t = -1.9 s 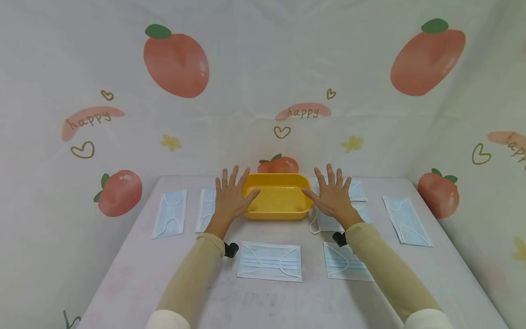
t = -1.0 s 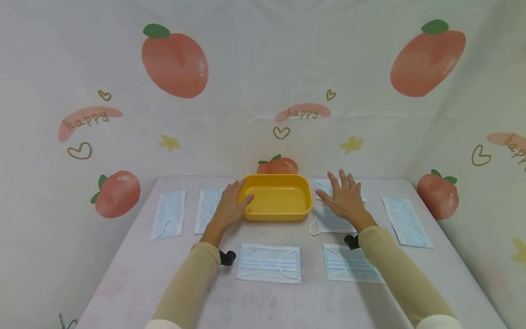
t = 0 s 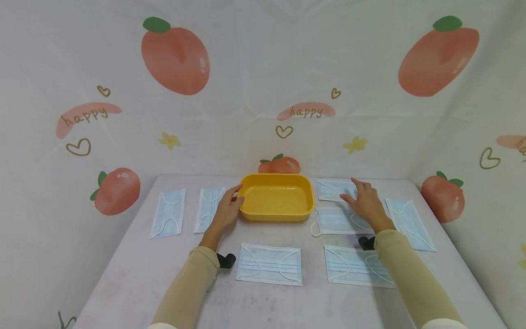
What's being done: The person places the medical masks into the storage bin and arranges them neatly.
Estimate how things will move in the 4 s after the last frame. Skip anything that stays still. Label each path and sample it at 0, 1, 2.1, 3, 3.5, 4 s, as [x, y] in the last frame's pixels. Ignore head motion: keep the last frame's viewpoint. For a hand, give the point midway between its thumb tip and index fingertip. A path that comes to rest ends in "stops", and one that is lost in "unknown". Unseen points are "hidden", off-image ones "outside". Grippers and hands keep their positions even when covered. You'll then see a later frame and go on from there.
light blue medical mask: [342, 190] [344, 190] [345, 190] [348, 185] [352, 177] [342, 170]
right hand: [346, 188] [360, 193] [368, 190] [373, 186] [378, 178] [368, 168]

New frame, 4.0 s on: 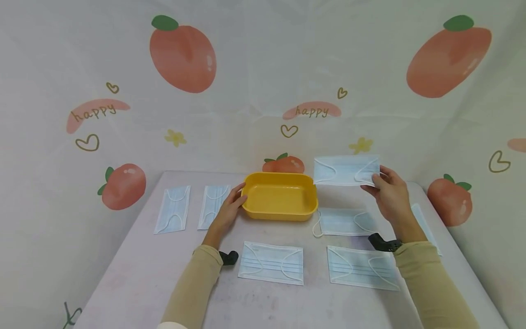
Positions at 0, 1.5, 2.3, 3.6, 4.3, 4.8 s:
light blue medical mask: [347, 170] [299, 177] [277, 187] [272, 197] stops
right hand: [374, 169] [322, 172] [294, 180] [286, 189] [288, 197] unknown

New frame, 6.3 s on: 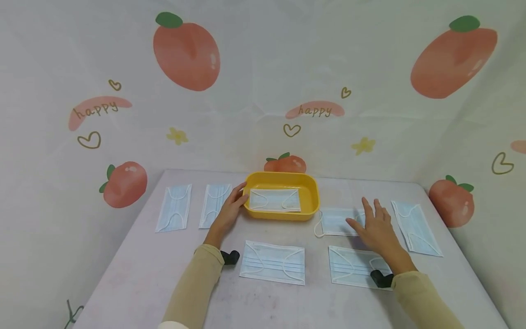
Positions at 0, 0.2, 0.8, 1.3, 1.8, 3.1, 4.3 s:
light blue medical mask: [349, 222] [349, 222] [349, 222] [349, 221] [351, 221] [361, 199] [330, 179]
right hand: [354, 211] [358, 214] [362, 220] [366, 218] [377, 215] [389, 197] [357, 177]

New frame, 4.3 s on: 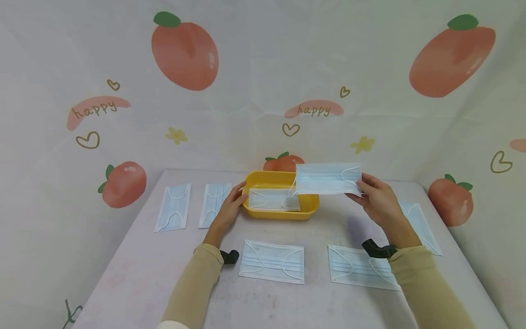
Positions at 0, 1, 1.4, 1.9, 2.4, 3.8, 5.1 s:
light blue medical mask: [329, 178] [296, 181] [281, 189] [274, 190] [272, 192] [274, 199] [274, 199]
right hand: [356, 176] [320, 176] [302, 182] [294, 184] [290, 185] [282, 193] [326, 200]

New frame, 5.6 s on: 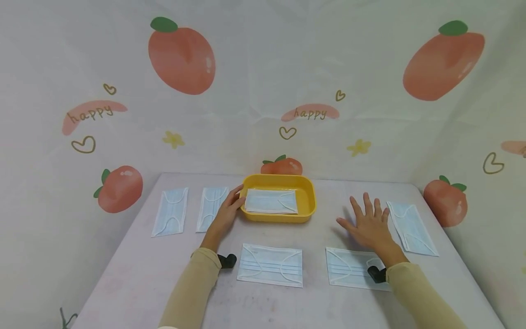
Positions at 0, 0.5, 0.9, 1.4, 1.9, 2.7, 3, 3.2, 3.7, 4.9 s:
light blue medical mask: [412, 228] [412, 228] [412, 228] [412, 228] [412, 228] [411, 226] [412, 226] [413, 227] hidden [387, 196]
right hand: [344, 209] [364, 213] [383, 217] [404, 224] [418, 232] [424, 240] [425, 241] [430, 236] unknown

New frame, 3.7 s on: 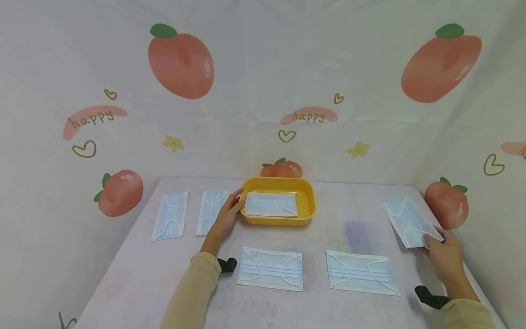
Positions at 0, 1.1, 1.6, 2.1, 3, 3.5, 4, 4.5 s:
light blue medical mask: hidden [386, 198] [368, 191] [351, 188] [320, 184] [299, 188] [284, 192] [274, 195]

